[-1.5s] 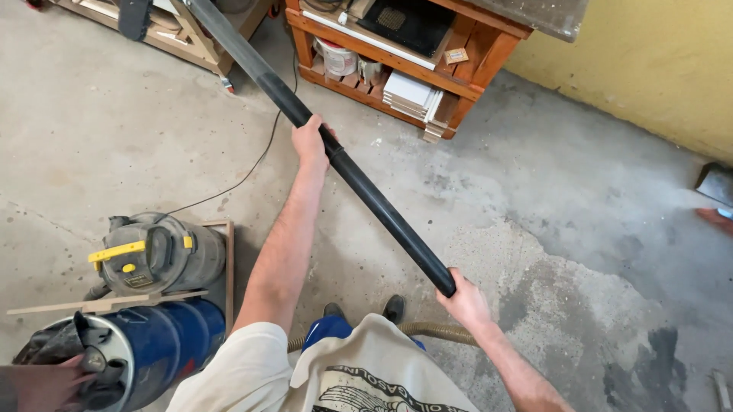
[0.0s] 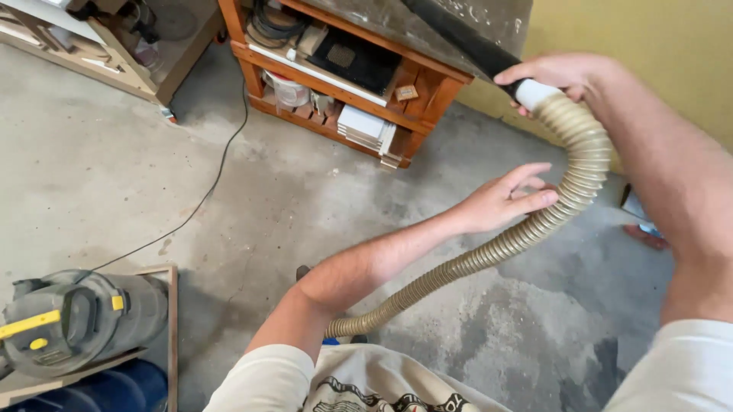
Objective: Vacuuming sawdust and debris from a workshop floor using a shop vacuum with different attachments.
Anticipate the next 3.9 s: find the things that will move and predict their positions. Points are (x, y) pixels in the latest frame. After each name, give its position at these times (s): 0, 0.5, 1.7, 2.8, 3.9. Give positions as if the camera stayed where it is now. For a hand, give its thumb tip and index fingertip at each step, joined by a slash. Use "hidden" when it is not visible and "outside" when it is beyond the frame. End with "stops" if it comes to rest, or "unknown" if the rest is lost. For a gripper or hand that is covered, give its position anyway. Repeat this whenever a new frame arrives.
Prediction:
black vacuum wand with floor nozzle: (458, 37) outside (570, 293) (315, 366) outside
beige ribbed vacuum hose: (510, 243) (369, 123) outside outside outside
left hand: (547, 194)/(548, 164) (374, 55)/(380, 64) outside outside outside
right hand: (495, 83)/(509, 99) (315, 6)/(333, 21) (592, 404)/(602, 404) (283, 393)/(285, 402) outside

